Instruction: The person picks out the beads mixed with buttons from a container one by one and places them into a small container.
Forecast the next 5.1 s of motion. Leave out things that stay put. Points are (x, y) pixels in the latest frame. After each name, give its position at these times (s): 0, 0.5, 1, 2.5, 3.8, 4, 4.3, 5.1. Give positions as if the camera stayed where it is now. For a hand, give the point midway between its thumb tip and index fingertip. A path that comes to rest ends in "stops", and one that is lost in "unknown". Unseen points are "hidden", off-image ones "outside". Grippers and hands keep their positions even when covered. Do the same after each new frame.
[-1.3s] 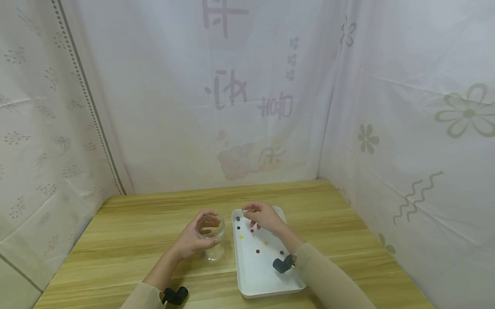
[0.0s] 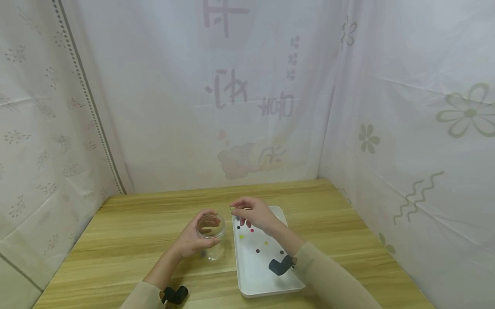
small pale translucent bead: (232, 208) (225, 209) (216, 218) hidden hidden hidden hidden hidden
right hand: (240, 212) (233, 213) (224, 221) (237, 208) (250, 207) (248, 212) (247, 216) (246, 221)

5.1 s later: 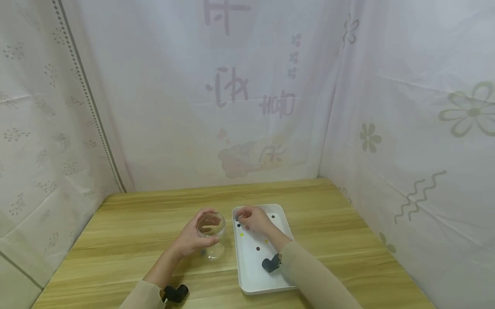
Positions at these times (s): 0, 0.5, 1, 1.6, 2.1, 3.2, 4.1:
blue-gray bead: (237, 218) (236, 221) (236, 221) (238, 211) (238, 207) (232, 203) (216, 211)
right hand: (246, 219) (245, 224) (245, 223) (246, 214) (246, 209) (240, 205) (223, 214)

